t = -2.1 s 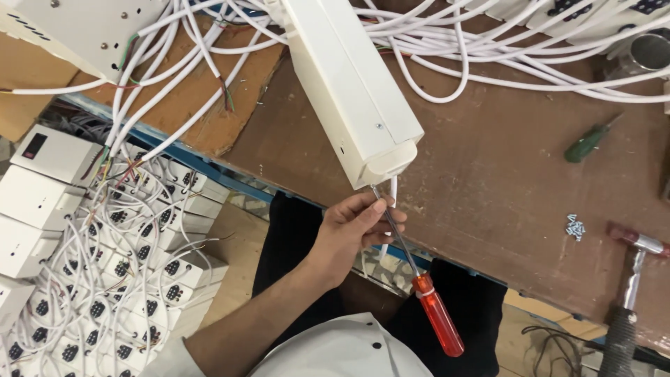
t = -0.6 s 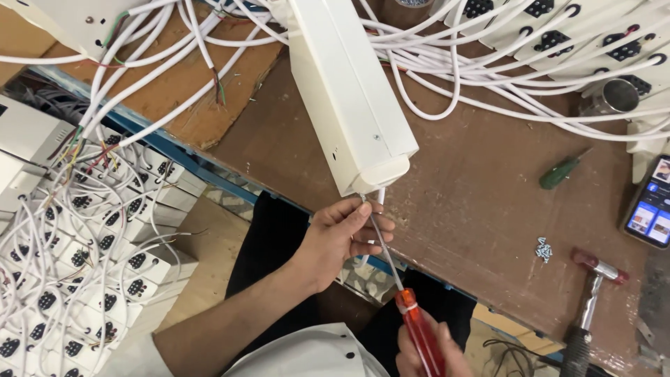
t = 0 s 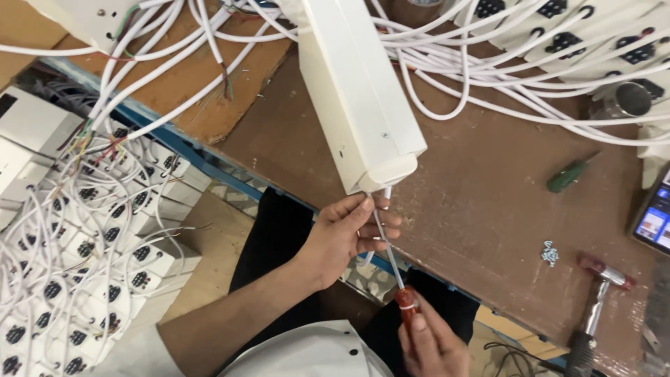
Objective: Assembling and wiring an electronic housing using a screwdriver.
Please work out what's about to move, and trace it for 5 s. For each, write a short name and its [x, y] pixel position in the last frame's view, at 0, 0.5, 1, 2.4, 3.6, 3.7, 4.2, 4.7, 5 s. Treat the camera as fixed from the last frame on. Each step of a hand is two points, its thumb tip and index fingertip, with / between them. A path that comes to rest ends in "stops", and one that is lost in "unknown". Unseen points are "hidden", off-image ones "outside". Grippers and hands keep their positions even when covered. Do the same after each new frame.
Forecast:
left hand: [365, 201]/[383, 206] [363, 201]/[383, 206] [364, 200]/[384, 206] [359, 199]/[375, 187] [370, 218]/[376, 189] [370, 216]/[376, 189] [371, 214]/[378, 190] [368, 208]/[375, 190] [368, 209]/[378, 187]
right hand: [417, 325]/[409, 297] [413, 322]/[416, 301] [401, 325]/[421, 289] [421, 325]/[415, 293] [409, 324]/[422, 295] [407, 325]/[419, 298] [410, 322]/[416, 296] [448, 320]/[408, 289] [415, 316]/[406, 288]

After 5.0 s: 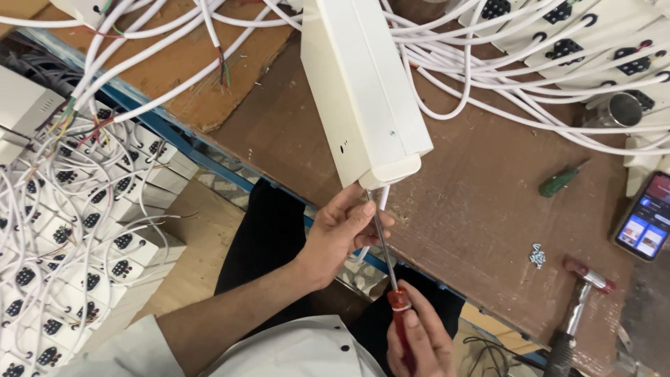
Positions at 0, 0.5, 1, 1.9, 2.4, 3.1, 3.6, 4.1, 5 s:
left hand: [369, 209]/[379, 186] [371, 211]/[377, 186] [366, 205]/[376, 195] [376, 207]/[382, 187] [378, 207]/[384, 189] [378, 211]/[383, 193] [370, 217]/[380, 185] [377, 226]/[386, 195] [366, 204]/[377, 208]
right hand: [410, 318]/[401, 289] [391, 315]/[406, 287] [405, 317]/[401, 290] [579, 230]/[614, 209] unknown

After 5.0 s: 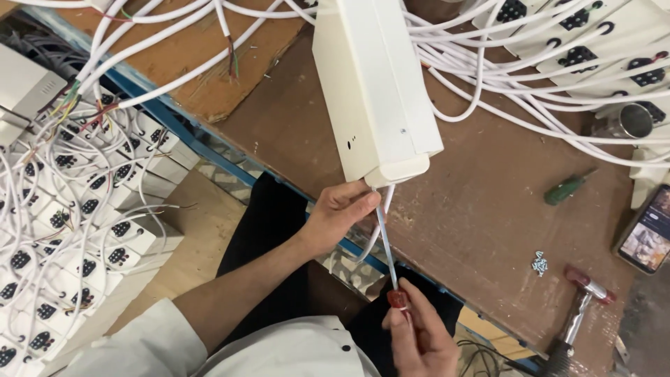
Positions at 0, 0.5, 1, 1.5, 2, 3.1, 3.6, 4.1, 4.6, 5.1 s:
right hand: [397, 314]/[400, 284] [422, 298]/[442, 270] [640, 172]/outside [642, 212]/outside [643, 216]/outside [620, 251]/outside [620, 251]/outside [619, 254]/outside [618, 258]/outside [645, 280]/outside

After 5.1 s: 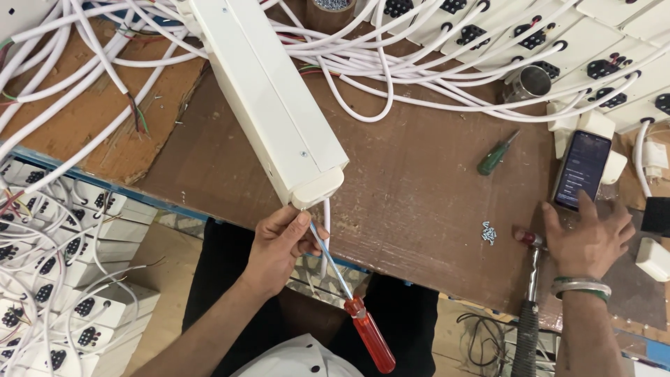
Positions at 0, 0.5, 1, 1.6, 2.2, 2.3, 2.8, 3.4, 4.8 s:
red-handled screwdriver: [356, 308] [355, 306] [357, 306] [356, 307] [356, 303] [357, 304] [355, 307] [343, 311] [333, 309]
left hand: [303, 217]/[318, 214] [303, 216]/[317, 212] [305, 215]/[320, 214] [304, 215]/[319, 211] [304, 213]/[320, 208] [305, 213]/[320, 211] [304, 214]/[320, 210] [292, 217]/[307, 212] [297, 216]/[308, 201]
right hand: [575, 225]/[630, 215] [554, 262]/[602, 253] [570, 212]/[618, 198] [541, 211]/[586, 195] [547, 214]/[590, 201] [547, 214]/[589, 201] [549, 218]/[596, 208] [370, 314]/[338, 302] [342, 331]/[352, 288]

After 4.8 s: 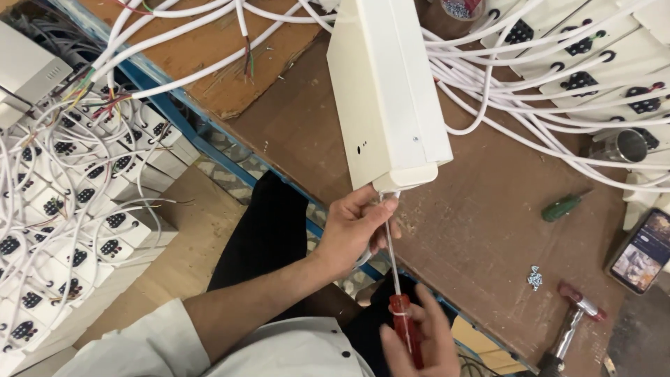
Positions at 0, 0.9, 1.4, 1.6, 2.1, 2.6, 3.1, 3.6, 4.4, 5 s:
red-handled screwdriver: [399, 304] [403, 298] [395, 295] [398, 302] [405, 298] [402, 299] [408, 298] [408, 301] [404, 272] [398, 271]
left hand: [391, 205]/[400, 193] [382, 209]/[387, 190] [393, 213]/[396, 186] [389, 206]/[397, 185] [388, 205]/[393, 179] [385, 202]/[395, 195] [382, 195]/[393, 188] [393, 202]/[403, 194] [383, 175]/[392, 167] [380, 171]/[390, 171]
right hand: [398, 328]/[415, 290] [429, 330]/[403, 288] [401, 317]/[408, 288] [411, 324]/[407, 290] [398, 314]/[412, 285] [423, 321]/[404, 288] [415, 318]/[425, 285] [408, 321]/[407, 289] [411, 284]/[407, 257] [408, 293]/[408, 261]

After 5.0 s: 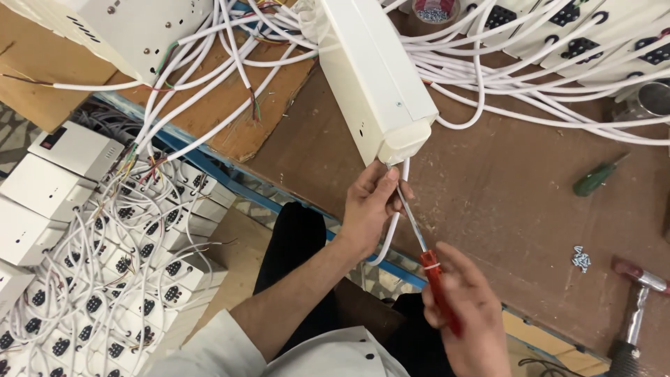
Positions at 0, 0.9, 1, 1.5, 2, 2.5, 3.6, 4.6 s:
right hand: [442, 278]/[437, 250] [443, 280]/[429, 257] [435, 279]/[433, 255] [451, 280]/[429, 261] [426, 276]/[429, 254] [425, 276]/[430, 250] [412, 252]/[429, 224] [421, 271]/[427, 240]

